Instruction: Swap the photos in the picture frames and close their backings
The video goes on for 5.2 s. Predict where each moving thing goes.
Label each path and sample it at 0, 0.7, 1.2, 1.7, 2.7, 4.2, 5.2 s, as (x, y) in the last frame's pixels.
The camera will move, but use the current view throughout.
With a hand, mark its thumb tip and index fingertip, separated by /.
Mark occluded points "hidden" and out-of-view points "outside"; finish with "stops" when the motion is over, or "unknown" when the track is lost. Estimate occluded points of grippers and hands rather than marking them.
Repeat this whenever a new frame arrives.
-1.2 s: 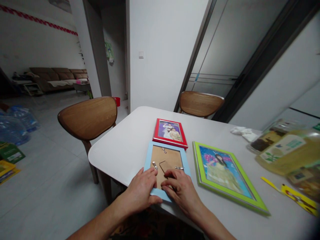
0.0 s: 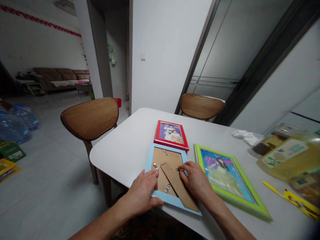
light blue picture frame: (170, 175) (169, 174) (169, 173) (169, 175) (202, 157) (226, 173) (226, 173)
red picture frame: (171, 134) (171, 134) (171, 134) (171, 134) (171, 134) (174, 132) (169, 172)
left hand: (161, 207)/(158, 191) (162, 206)/(158, 192) (162, 206)/(158, 191) (162, 206)/(160, 189) (198, 171)/(181, 145) (165, 154)/(162, 142) (155, 168)/(159, 158)
right hand: (180, 169)/(177, 170) (157, 164)/(155, 166) (165, 150)/(167, 152) (168, 149)/(168, 152) (210, 165)/(209, 156) unknown

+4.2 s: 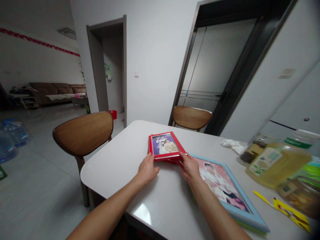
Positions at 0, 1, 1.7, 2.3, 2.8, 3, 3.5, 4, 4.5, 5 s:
red picture frame: (166, 145) (160, 188) (161, 187) (163, 187) (162, 187) (161, 186) (163, 187) (162, 187) (163, 188) (164, 190)
brown backing board with stand: hidden (158, 191) (158, 187) (159, 187) (158, 186) (156, 186) (157, 187) (157, 186) (158, 187) (134, 179)
purple wedding photo with cream back: (165, 145) hidden hidden hidden hidden hidden hidden hidden hidden (163, 187)
left hand: (159, 168)/(155, 155) (147, 185)/(151, 173) (145, 188)/(143, 170) (145, 190)/(144, 171) unknown

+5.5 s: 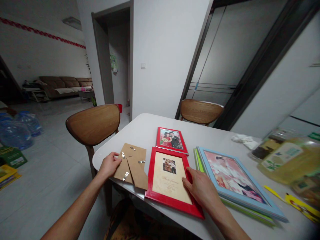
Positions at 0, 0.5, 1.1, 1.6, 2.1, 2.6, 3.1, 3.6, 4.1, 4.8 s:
purple wedding photo with cream back: (170, 176) (170, 177) (155, 162) (149, 170) (150, 170) (149, 168) (168, 165) (176, 177) (175, 176) (175, 175)
left hand: (122, 159)/(121, 158) (152, 178)/(153, 166) (147, 169)/(145, 152) (134, 178)/(135, 168) (143, 187)/(147, 173) (144, 189)/(155, 171) (158, 166)/(160, 156) (165, 196)/(165, 173) (166, 196)/(167, 180) (169, 197)/(169, 185)
right hand: (186, 177)/(186, 172) (186, 171)/(187, 159) (192, 170)/(195, 159) (190, 176)/(187, 177) (175, 176)/(173, 168) (159, 169)/(162, 155) (176, 165)/(172, 159) (188, 171)/(180, 162) (188, 169)/(181, 162) (185, 167)/(184, 165)

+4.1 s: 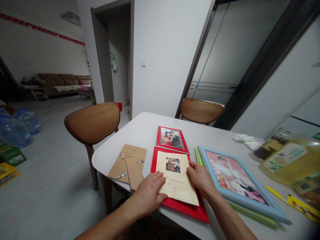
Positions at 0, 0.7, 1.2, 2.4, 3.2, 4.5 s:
brown backing board with stand: (129, 164) (129, 164) (129, 164) (166, 175) (173, 173) (170, 172)
purple wedding photo with cream back: (175, 176) (175, 175) (173, 176) (184, 168) hidden hidden
left hand: (166, 196)/(168, 180) (169, 197)/(170, 185) (170, 198)/(170, 191) (159, 197)/(160, 177) (168, 208)/(166, 191) (165, 206)/(162, 194)
right hand: (189, 169)/(181, 161) (185, 167)/(184, 164) (182, 169)/(185, 163) (183, 195)/(178, 180) (177, 196)/(170, 187) (167, 170)/(162, 166)

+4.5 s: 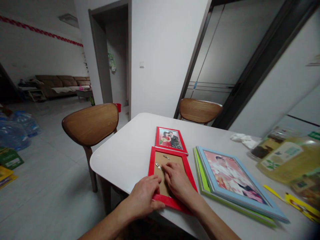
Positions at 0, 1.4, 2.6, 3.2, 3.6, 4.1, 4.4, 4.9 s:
light blue picture frame: (232, 177) (232, 177) (232, 177) (205, 169) (234, 199) (218, 181) stops
red picture frame: (170, 177) (171, 178) (247, 176) (239, 178) (238, 174) (220, 160) stops
purple wedding photo with cream back: hidden hidden (246, 175) (238, 177) (237, 173) (220, 160) stops
red picture frame: (170, 140) (170, 140) (170, 140) (170, 140) (170, 140) (170, 140) (168, 143) (158, 170)
photo of couple in red dress and dark suit: (170, 139) (170, 139) (170, 139) (170, 139) (170, 139) (170, 139) (169, 143) (159, 168)
green picture frame: (231, 206) (231, 206) (231, 206) (200, 163) (234, 204) (217, 185) stops
left hand: (164, 208)/(161, 196) (168, 211)/(165, 194) (220, 190)/(219, 179) (224, 200)/(214, 171) (216, 198)/(212, 167) (192, 174)/(188, 153) (171, 162)/(170, 151) (169, 225)/(172, 201)
right hand: (167, 172)/(161, 167) (181, 156)/(179, 154) (260, 175)/(257, 167) (254, 177)/(250, 170) (250, 175)/(252, 170) (235, 163)/(236, 159) (237, 160)/(242, 157) (178, 176)/(175, 166)

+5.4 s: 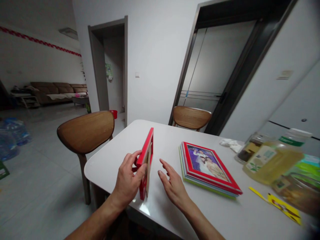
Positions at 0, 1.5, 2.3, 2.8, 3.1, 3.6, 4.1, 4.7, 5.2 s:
red picture frame: (146, 162) (156, 175) (156, 174) (156, 175) (156, 175) (157, 175) (156, 175) (157, 175) (159, 173)
brown backing board with stand: (149, 165) (154, 173) (154, 172) (152, 173) (152, 172) (153, 170) (128, 163) (119, 167) (116, 165)
photo of couple in red dress and dark suit: hidden hidden hidden hidden hidden hidden (155, 172) (156, 173) (144, 153)
left hand: (145, 162)/(144, 151) (145, 186)/(141, 168) (137, 184)/(140, 168) (137, 185)/(141, 168) (137, 184)/(141, 167) (143, 182)/(142, 166) (120, 162)/(122, 165) (126, 171)/(124, 159) (141, 166)/(142, 155)
right hand: (160, 171)/(159, 159) (167, 172)/(164, 172) (142, 166)/(144, 168) (152, 159)/(151, 157) (151, 161)/(150, 156) (157, 173)/(157, 165) (165, 173)/(165, 167) (171, 172)/(175, 162) (169, 171)/(176, 160)

